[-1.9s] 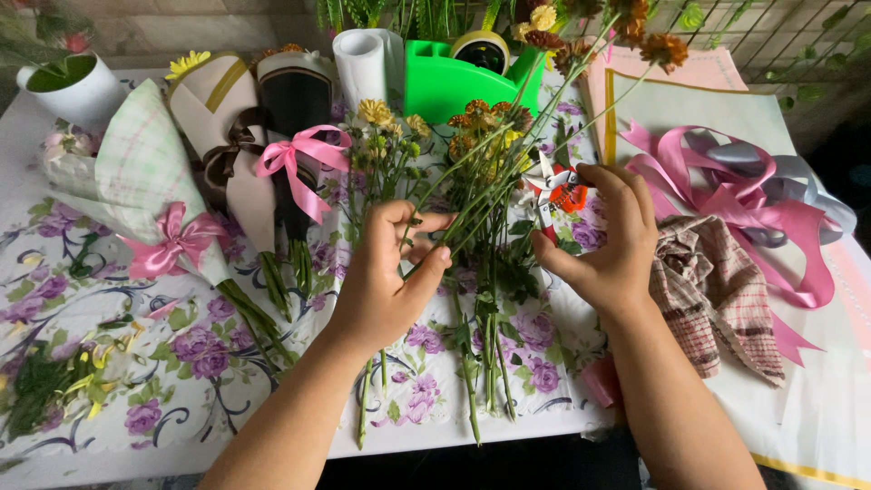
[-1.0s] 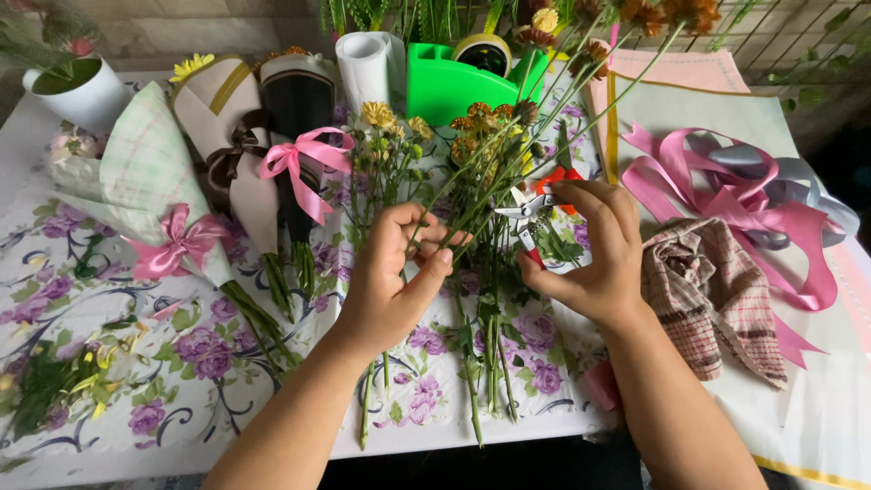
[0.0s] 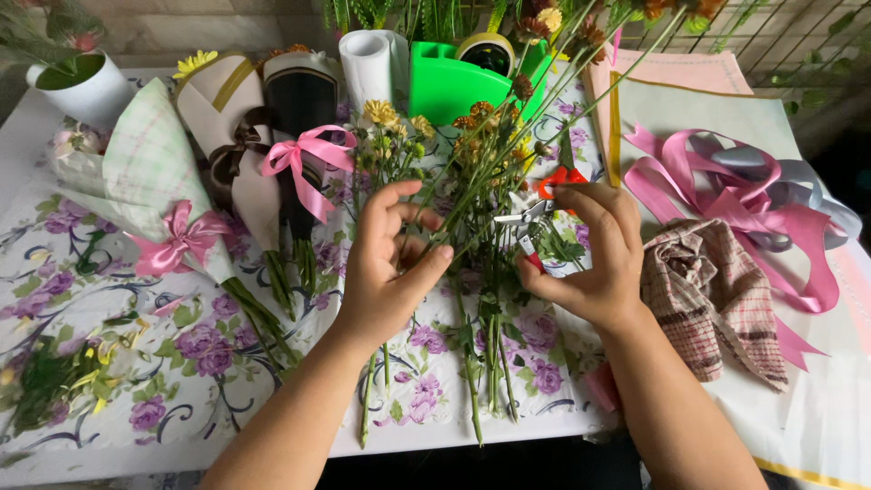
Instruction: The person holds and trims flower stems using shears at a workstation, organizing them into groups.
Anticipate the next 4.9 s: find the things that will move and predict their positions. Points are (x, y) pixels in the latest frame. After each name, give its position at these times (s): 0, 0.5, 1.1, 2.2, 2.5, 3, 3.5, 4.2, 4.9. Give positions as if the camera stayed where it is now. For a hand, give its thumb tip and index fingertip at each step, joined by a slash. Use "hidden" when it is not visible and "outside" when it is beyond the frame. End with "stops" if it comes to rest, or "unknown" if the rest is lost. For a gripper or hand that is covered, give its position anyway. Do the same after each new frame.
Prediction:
bunch of orange chrysanthemum stems: (497, 163) (455, 171) (457, 179) (473, 182) (471, 190) (471, 187) (487, 188) (479, 185) (487, 189)
left hand: (444, 250)/(416, 190) (429, 236)/(428, 198) (456, 264)/(438, 203) (434, 247)/(466, 216) (448, 259)/(460, 234) (439, 252)/(464, 237) (444, 257)/(468, 235) (436, 252)/(456, 207) (449, 261)/(464, 215)
right hand: (516, 246)/(559, 195) (517, 248)/(557, 192) (513, 254)/(551, 201) (520, 249)/(569, 192) (508, 255)/(544, 201) (522, 236)/(555, 197) (526, 230)/(555, 200) (527, 234)/(551, 208) (513, 236)/(541, 211)

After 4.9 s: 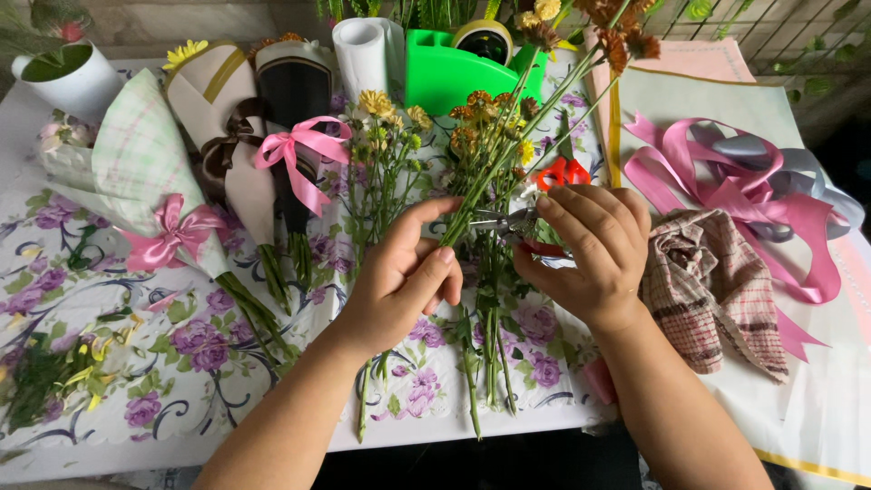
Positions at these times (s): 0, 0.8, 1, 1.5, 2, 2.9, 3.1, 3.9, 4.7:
red-handled pruning shears: (525, 229) (520, 227) (540, 210) (544, 206) (540, 212) (541, 204) (530, 213) (537, 204) (541, 203)
bunch of orange chrysanthemum stems: (483, 180) (482, 175) (472, 171) (475, 183) (472, 182) (486, 173) (492, 172) (495, 173) (500, 174)
left hand: (445, 254)/(459, 207) (447, 252)/(460, 201) (437, 246)/(450, 202) (445, 253)/(462, 201) (447, 256)/(471, 222) (453, 242)/(454, 209) (455, 240)/(457, 210) (451, 246)/(434, 183) (452, 247)/(443, 186)
right hand: (511, 228)/(539, 202) (515, 233)/(531, 212) (526, 227)/(563, 189) (524, 228)/(574, 174) (519, 237)/(568, 178) (519, 234)/(570, 176) (512, 243)/(559, 183) (519, 234)/(564, 175) (519, 227)/(569, 173)

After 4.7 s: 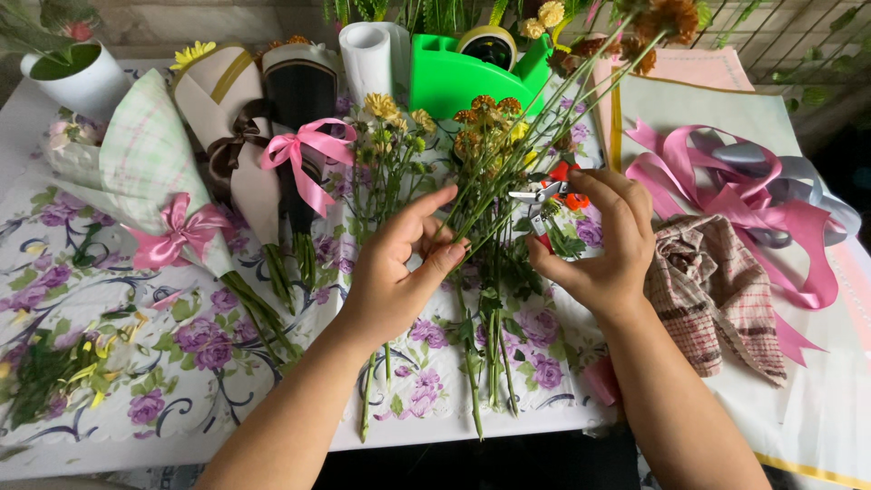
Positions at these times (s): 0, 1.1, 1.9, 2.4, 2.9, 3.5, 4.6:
red-handled pruning shears: (546, 206) (548, 209) (577, 195) (569, 199) (563, 207) (528, 232) (554, 211)
bunch of orange chrysanthemum stems: (506, 177) (509, 184) (472, 174) (450, 167) (449, 181) (460, 195) (497, 174)
left hand: (458, 248)/(450, 188) (454, 248)/(453, 193) (431, 228)/(440, 214) (445, 258)/(425, 184) (443, 280)/(448, 182) (450, 248)/(452, 176) (451, 257)/(479, 209)
right hand: (524, 230)/(574, 176) (537, 217)/(570, 194) (545, 219)/(616, 167) (542, 222)/(611, 173) (532, 234)/(597, 180) (507, 252)/(556, 196) (536, 224)/(590, 180)

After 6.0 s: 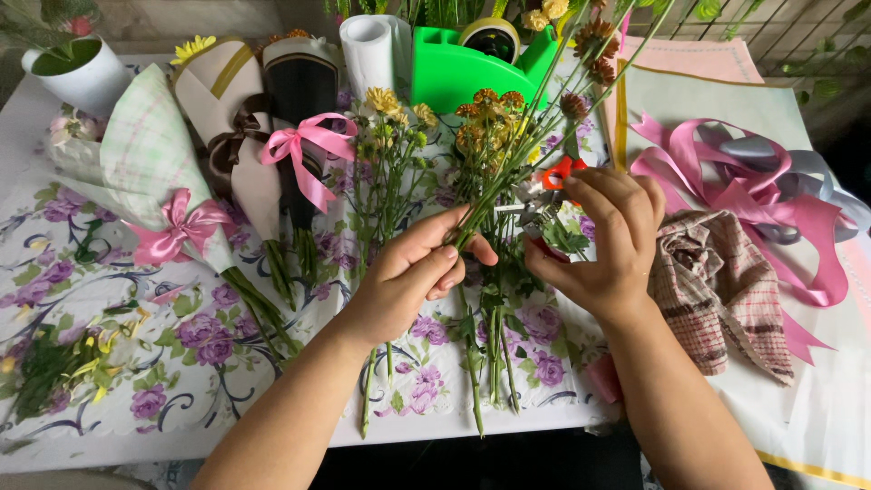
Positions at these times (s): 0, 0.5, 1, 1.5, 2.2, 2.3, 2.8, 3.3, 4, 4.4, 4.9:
red-handled pruning shears: (543, 215) (547, 212) (548, 211) (545, 209) (597, 179) (583, 187) (579, 191) (581, 188) (580, 192) (595, 187) (580, 201)
bunch of orange chrysanthemum stems: (506, 170) (506, 171) (507, 171) (504, 172) (487, 143) (493, 151) (506, 148) (514, 155) (495, 159) (535, 187) (540, 201)
left hand: (451, 254)/(478, 208) (450, 253)/(477, 205) (456, 257)/(479, 211) (454, 258)/(479, 210) (441, 236)/(454, 182) (444, 234)/(459, 181) (459, 242)/(447, 186) (444, 221)/(445, 196) (443, 233)/(461, 219) (467, 257)/(468, 210) (466, 255)/(478, 238)
right hand: (528, 227)/(571, 182) (529, 226)/(579, 179) (535, 219)/(572, 178) (541, 208)/(566, 186) (562, 200)/(638, 155) (554, 207)/(627, 161) (548, 209)/(621, 165) (549, 206)/(625, 162) (549, 207)/(624, 164) (556, 210)/(638, 157) (545, 221)/(625, 171)

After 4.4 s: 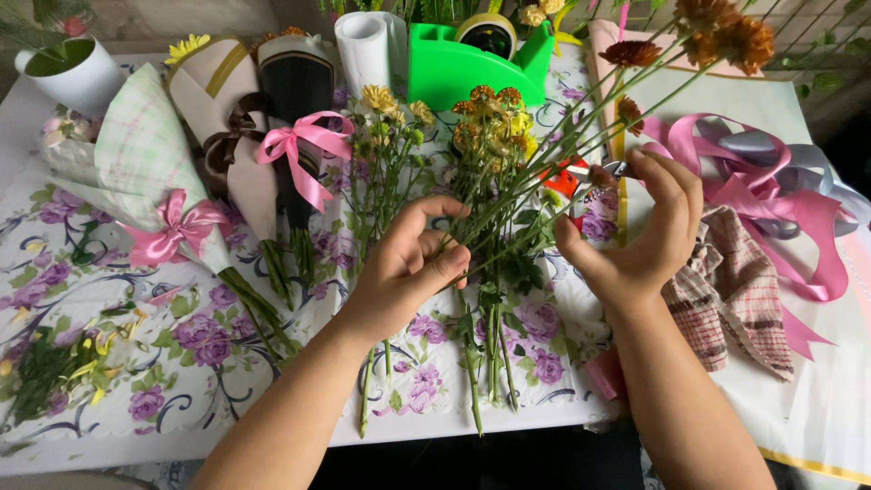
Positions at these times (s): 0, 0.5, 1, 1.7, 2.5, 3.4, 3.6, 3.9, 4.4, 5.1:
red-handled pruning shears: (592, 184) (576, 198) (610, 168) (610, 165) (588, 170) (561, 177) (563, 176) (581, 166) (605, 182) (536, 221)
bunch of orange chrysanthemum stems: (531, 184) (536, 198) (358, 179) (364, 201) stops
bunch of orange chrysanthemum stems: (490, 238) (490, 238) (490, 238) (490, 238) (459, 229) (456, 227) (460, 227) (447, 231) (420, 212) (424, 238)
left hand: (463, 255)/(464, 208) (463, 253)/(475, 236) (374, 194)/(381, 218) (407, 236)/(343, 164) (459, 264)/(455, 257) (437, 236)/(441, 232) (469, 268)/(452, 243) (443, 243)/(462, 217) (398, 236)/(441, 212) (400, 256)/(456, 244)
right hand: (553, 207)/(634, 153) (542, 218)/(622, 167) (572, 186)/(651, 144) (579, 190)/(648, 147) (559, 197)/(618, 152) (542, 212)/(592, 156) (545, 210)/(596, 154) (559, 199)/(620, 150) (584, 187)/(626, 155) (499, 261)/(513, 204)

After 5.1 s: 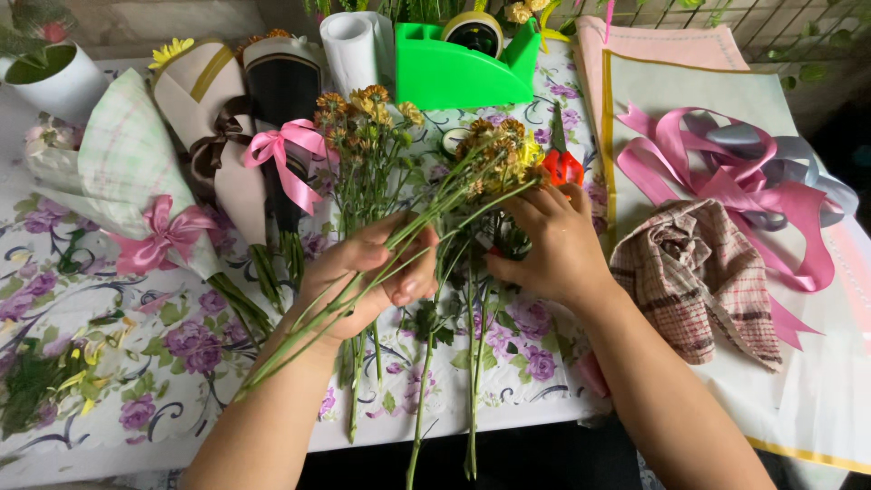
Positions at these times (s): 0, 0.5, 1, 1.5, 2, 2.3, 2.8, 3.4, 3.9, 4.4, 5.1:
red-handled pruning shears: (524, 218) (519, 223) (515, 213) (508, 210) (533, 179) (536, 178) (514, 207) (494, 224) (484, 240) (483, 242) (506, 292)
bunch of orange chrysanthemum stems: (406, 238) (370, 273) (391, 220) (381, 163) (402, 143) (400, 145) (408, 158) (409, 174) (400, 176) (400, 177) (467, 169)
left hand: (386, 256)/(442, 243) (300, 336)/(369, 318) (381, 263)/(409, 236) (357, 231)/(396, 174) (409, 219)/(418, 164) (409, 216)/(419, 165) (407, 215)/(430, 171) (415, 221)/(442, 216) (409, 209)/(441, 206) (417, 216)/(436, 200) (467, 255)/(461, 237)
right hand: (488, 259)/(501, 201) (501, 244)/(522, 185) (501, 234)/(528, 180) (504, 236)/(528, 179) (523, 207)/(550, 155) (518, 210)/(560, 150) (501, 235)/(535, 175) (485, 248)/(511, 181) (476, 261)/(493, 197) (473, 266)/(488, 200) (518, 330)/(456, 248)

